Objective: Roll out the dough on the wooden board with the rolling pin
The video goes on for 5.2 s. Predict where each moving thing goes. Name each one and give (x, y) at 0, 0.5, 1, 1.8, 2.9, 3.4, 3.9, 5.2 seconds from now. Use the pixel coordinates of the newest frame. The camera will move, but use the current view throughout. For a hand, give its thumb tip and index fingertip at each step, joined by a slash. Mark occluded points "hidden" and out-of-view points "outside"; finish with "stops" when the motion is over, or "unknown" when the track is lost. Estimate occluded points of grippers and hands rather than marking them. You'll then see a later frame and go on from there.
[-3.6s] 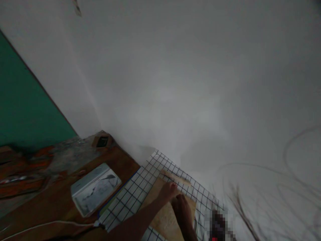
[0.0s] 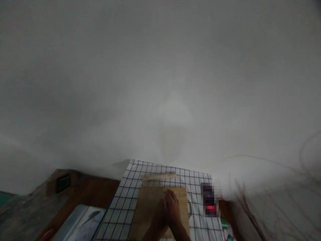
right hand: (166, 198)/(165, 193) (155, 204)/(153, 202) (175, 193)/(173, 191) (177, 201)/(172, 204) (162, 201)/(160, 198) (161, 211)/(159, 209) (177, 192)/(173, 190) (156, 195)/(155, 195)

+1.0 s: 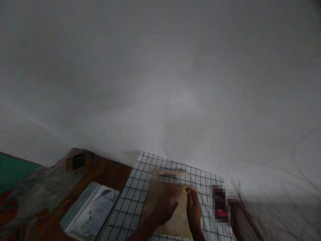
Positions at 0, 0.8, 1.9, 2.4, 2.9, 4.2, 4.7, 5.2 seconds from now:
pale dough ball: hidden (183, 204) hidden hidden (184, 198) hidden hidden (176, 202)
right hand: (188, 194)/(184, 190) (190, 203)/(183, 203) (174, 200)/(171, 196) (171, 207)/(168, 205) (190, 193)/(185, 189) (167, 192)/(165, 191) (163, 187)/(162, 183) (190, 184)/(185, 186)

